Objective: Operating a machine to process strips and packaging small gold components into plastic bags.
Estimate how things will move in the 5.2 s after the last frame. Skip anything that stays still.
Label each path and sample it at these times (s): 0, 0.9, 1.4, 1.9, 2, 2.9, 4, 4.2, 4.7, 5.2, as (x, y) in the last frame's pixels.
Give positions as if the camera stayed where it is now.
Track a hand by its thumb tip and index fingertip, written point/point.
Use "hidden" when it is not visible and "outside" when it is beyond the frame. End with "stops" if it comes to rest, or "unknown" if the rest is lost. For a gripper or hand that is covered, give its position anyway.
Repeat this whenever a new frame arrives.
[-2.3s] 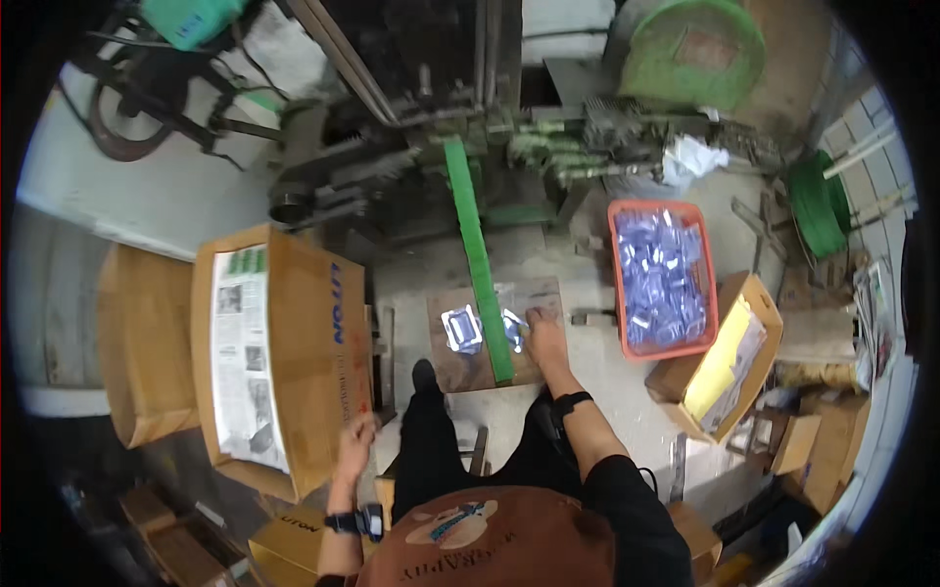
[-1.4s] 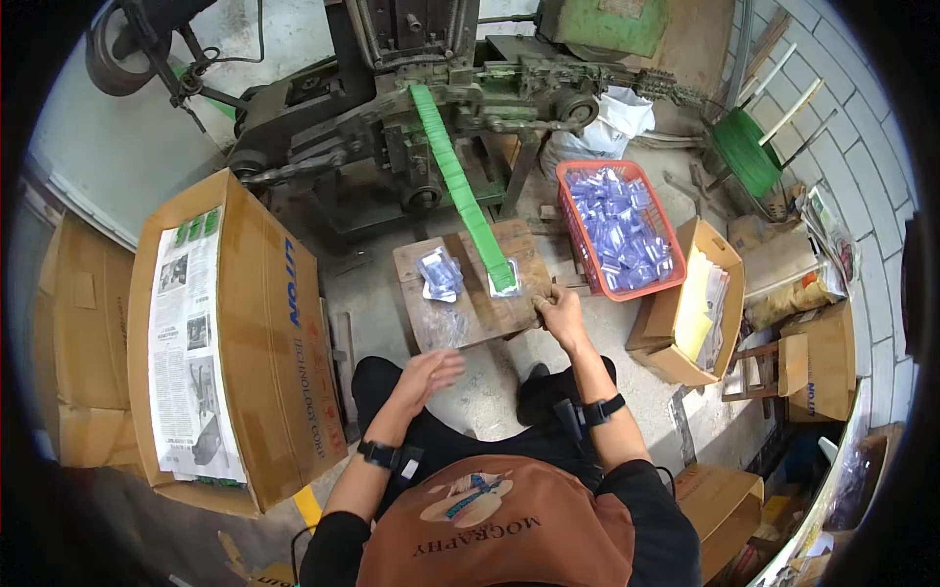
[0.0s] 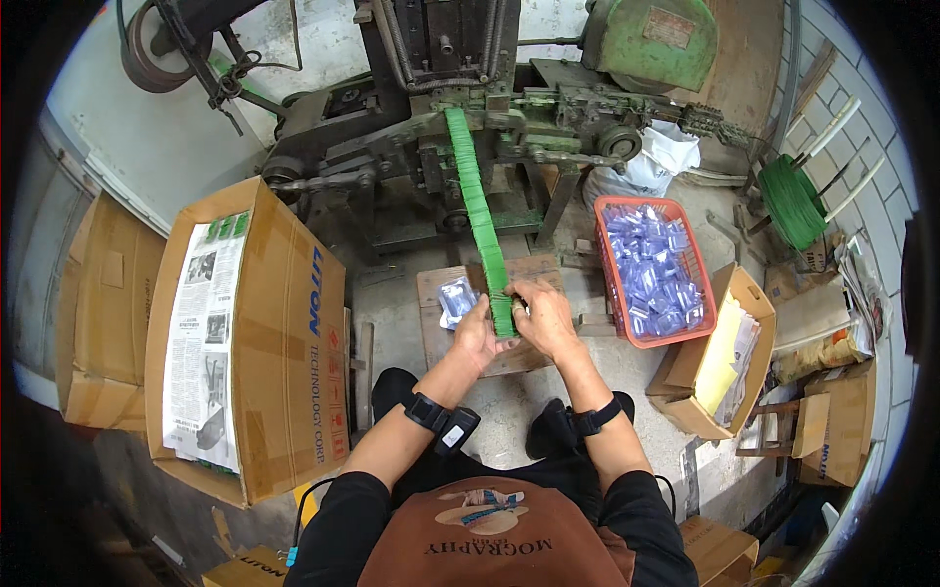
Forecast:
bundle of green clips: (502, 318) (523, 379) (420, 350) (219, 263) (239, 252) hidden hidden hidden hidden hidden
bundle of green clips: hidden hidden hidden hidden hidden (515, 274) (512, 319) (510, 323) (497, 370) (282, 262)
left hand: (482, 295)/(506, 296) (522, 345)/(532, 345) (418, 305)/(433, 317) (218, 242)/(222, 248) (235, 237)/(239, 242) (352, 170)/(371, 157) (487, 302)/(519, 305) (484, 294)/(517, 301) (512, 340)/(523, 356) (250, 239)/(268, 247)
right hand: (519, 304)/(511, 291) (545, 365)/(541, 352) (563, 335)/(572, 325) (567, 320)/(573, 315) (564, 320)/(569, 313) (544, 322)/(546, 322) (524, 295)/(512, 286) (524, 307)/(518, 299) (567, 313)/(560, 301) (549, 333)/(555, 324)

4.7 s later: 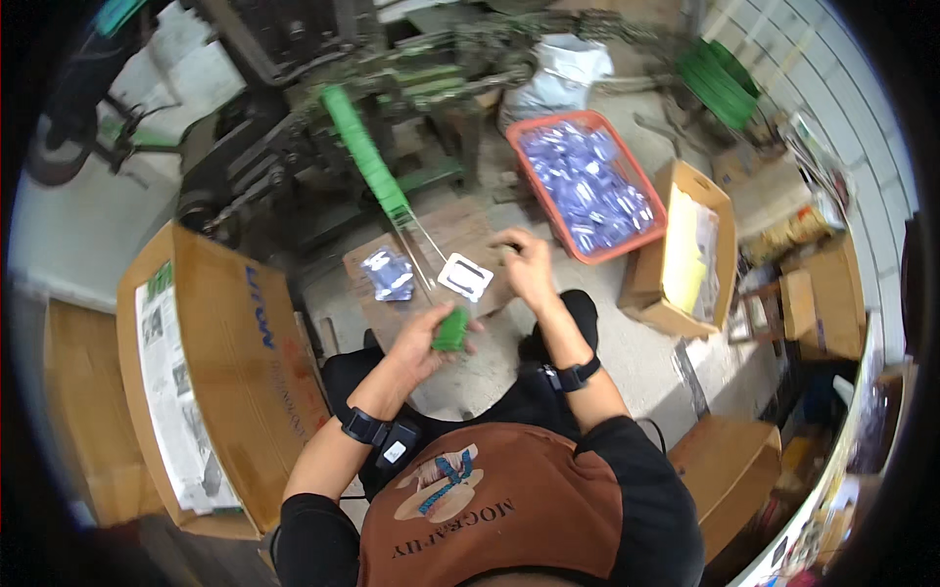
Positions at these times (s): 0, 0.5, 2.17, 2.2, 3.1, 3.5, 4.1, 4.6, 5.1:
bundle of green clips: (451, 330) (223, 288) hidden hidden hidden hidden (189, 289) stops
bundle of green clips: hidden hidden (405, 200) (406, 199) (438, 269) (445, 272) (460, 336) (161, 310) (179, 296)
left hand: (449, 299)/(466, 311) (178, 283)/(197, 283) (390, 279)/(407, 270) (400, 281)/(416, 272) (410, 255)/(438, 249) (413, 251)/(444, 250) (436, 302)/(455, 322) (148, 294)/(155, 307) (162, 302)/(157, 294)
right hand: (503, 254)/(493, 245) (499, 277)/(503, 267) (428, 196)/(400, 176) (426, 193)/(398, 173) (441, 248)/(431, 240) (444, 250)/(434, 242) (527, 263)/(521, 256) (502, 279)/(504, 267) (513, 277)/(513, 269)

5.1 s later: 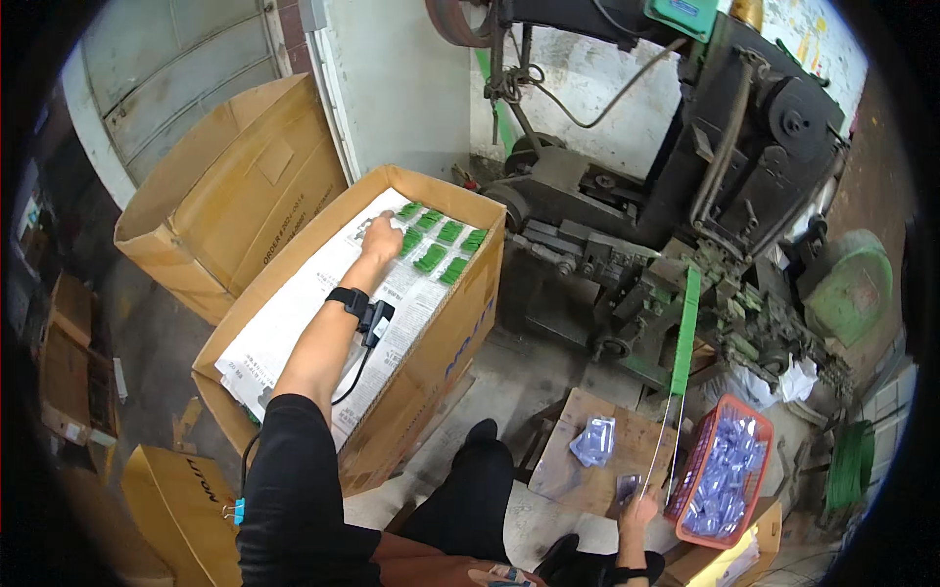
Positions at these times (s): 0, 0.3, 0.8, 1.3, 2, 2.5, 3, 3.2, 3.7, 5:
bundle of green clips: hidden hidden (687, 374) (668, 394) (638, 480) (586, 500) (365, 231) (376, 233) hidden (384, 234)
clear plastic blister tray: hidden hidden (637, 431) (617, 504) hidden hidden hidden hidden hidden hidden
left hand: (393, 228)/(392, 215) (495, 206)/(498, 190) (636, 414)/(644, 408) (615, 471)/(630, 485) (641, 446)/(644, 462) (613, 462)/(602, 472) (366, 211)/(366, 219) (367, 224)/(366, 220) (431, 186)/(431, 171) (624, 456)/(639, 478)
right hand: (635, 495)/(640, 489) (632, 488)/(637, 485) (655, 444)/(655, 441) (678, 400)/(674, 373) (650, 474)/(649, 462) (659, 505)/(666, 495) (641, 498)/(644, 490) (643, 499)/(645, 492) (623, 500)/(628, 498) (665, 442)/(663, 434)

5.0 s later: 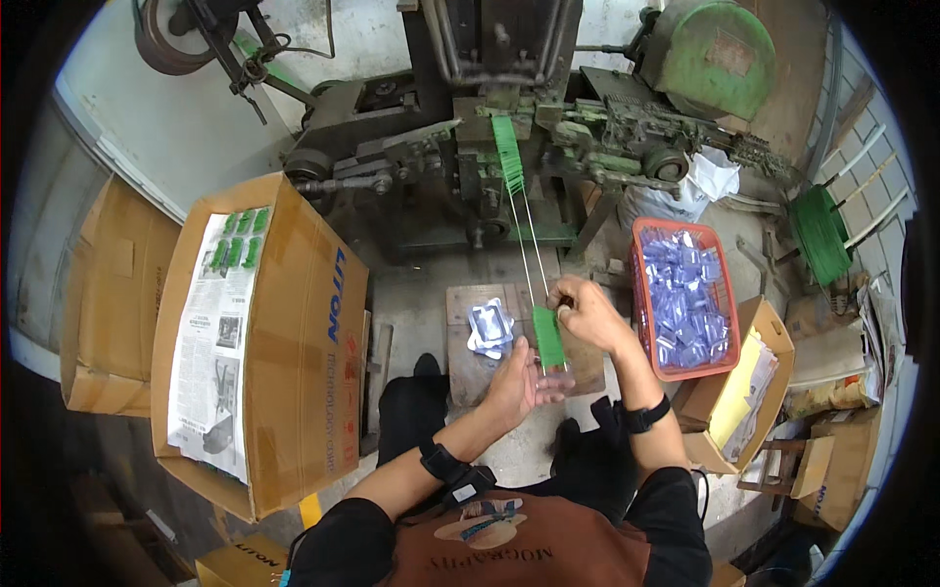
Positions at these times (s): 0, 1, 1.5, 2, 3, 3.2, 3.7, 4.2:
bundle of green clips: (548, 338) (492, 421) (198, 261) (215, 232) stops
bundle of green clips: hidden hidden hidden hidden hidden hidden (516, 196) (532, 267)
clear plastic blister tray: hidden hidden hidden hidden (622, 285) (506, 298) (459, 376) (517, 381)
left hand: (521, 338)/(557, 352) (492, 381)/(503, 394) (191, 243)/(197, 247) (208, 241)/(210, 241) (481, 216)/(497, 205) (481, 272)/(511, 269) (439, 341)/(472, 346) (495, 342)/(527, 354)
right hand: (560, 305)/(555, 297) (618, 382)/(618, 364) (581, 371)/(583, 353) (589, 365)/(590, 357) (626, 307)/(626, 307) (532, 318)/(532, 318) (534, 174)/(511, 132) (560, 212)/(542, 197)

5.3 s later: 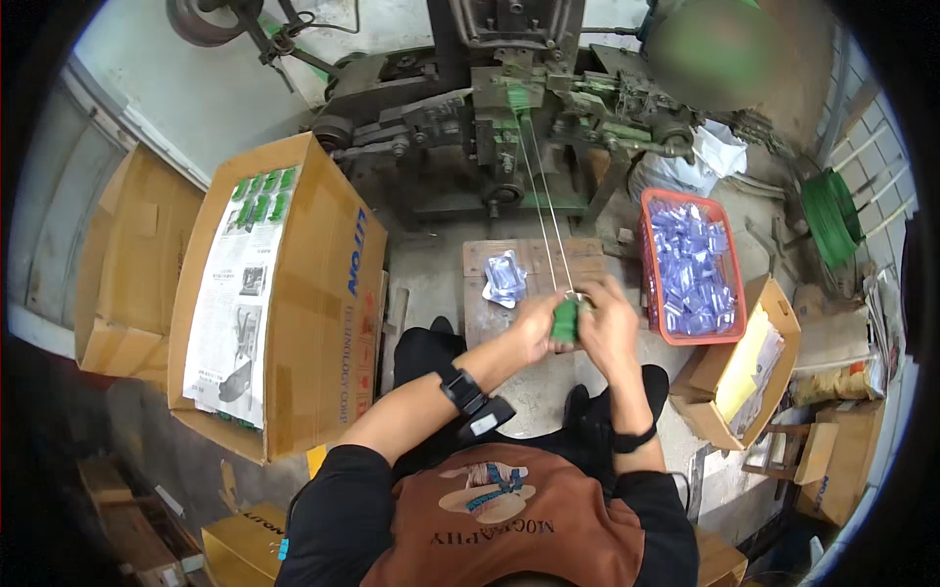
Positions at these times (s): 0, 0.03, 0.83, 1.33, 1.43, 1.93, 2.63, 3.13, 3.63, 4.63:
bundle of green clips: (564, 321) (562, 330) (221, 225) (240, 213) (240, 213) (240, 213) hidden hidden hidden hidden
left hand: (555, 287)/(573, 301) (556, 298)/(573, 314) (214, 216)/(218, 217) (232, 235)/(233, 232) (234, 231)/(232, 230) (202, 200)/(209, 194) (507, 163)/(510, 176) (748, 286)/(724, 291) (836, 405)/(826, 412) (855, 457)/(850, 460)
right hand: (592, 308)/(584, 288) (598, 309)/(591, 289) (587, 319)/(594, 305) (598, 318)/(602, 311) (594, 314)/(598, 307) (581, 315)/(586, 305) (750, 355)/(728, 296) (652, 531)/(647, 527) (519, 580)/(513, 578) outside

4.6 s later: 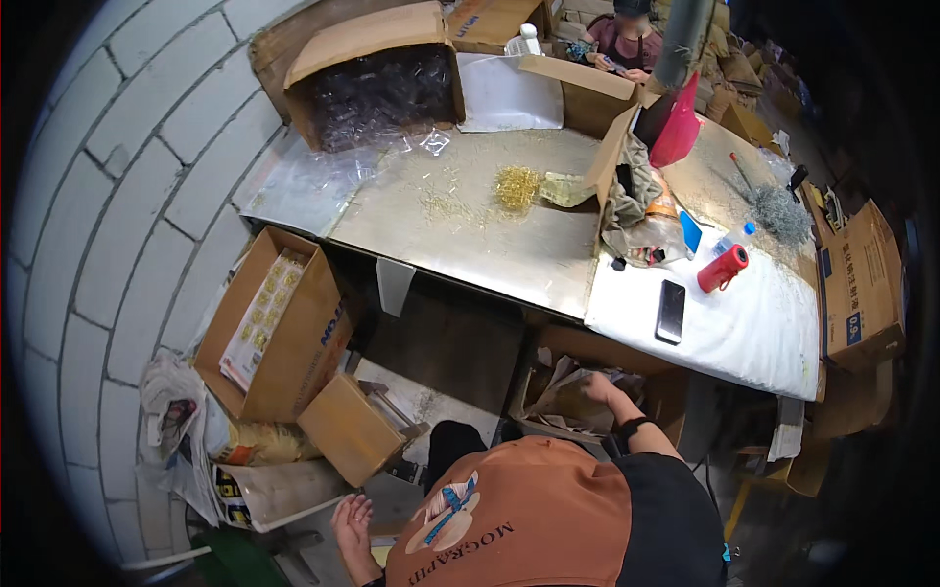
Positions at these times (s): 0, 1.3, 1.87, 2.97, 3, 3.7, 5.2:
open cardboard box with crumpled paper: (599, 393) (626, 386) (626, 386) (626, 386) (626, 386) hidden hidden
clump of gold pins: (515, 188) (511, 189) (437, 175) (432, 175) (431, 173) (477, 179) (521, 165)
yellowish plastic bag: (566, 188) (565, 171) (539, 193) (583, 154) stops
left hand: (345, 504)/(352, 499) (499, 214)/(494, 205) (416, 195)/(418, 192) (400, 194)/(401, 189) (403, 195)/(403, 190) (398, 209)/(404, 205) (392, 230)/(391, 218)
right hand: (579, 391)/(576, 387) (576, 213)/(575, 216) (562, 234)/(559, 236) (564, 200)/(566, 204) (544, 203)/(542, 207) (502, 189)/(498, 187) (536, 173)/(538, 167)

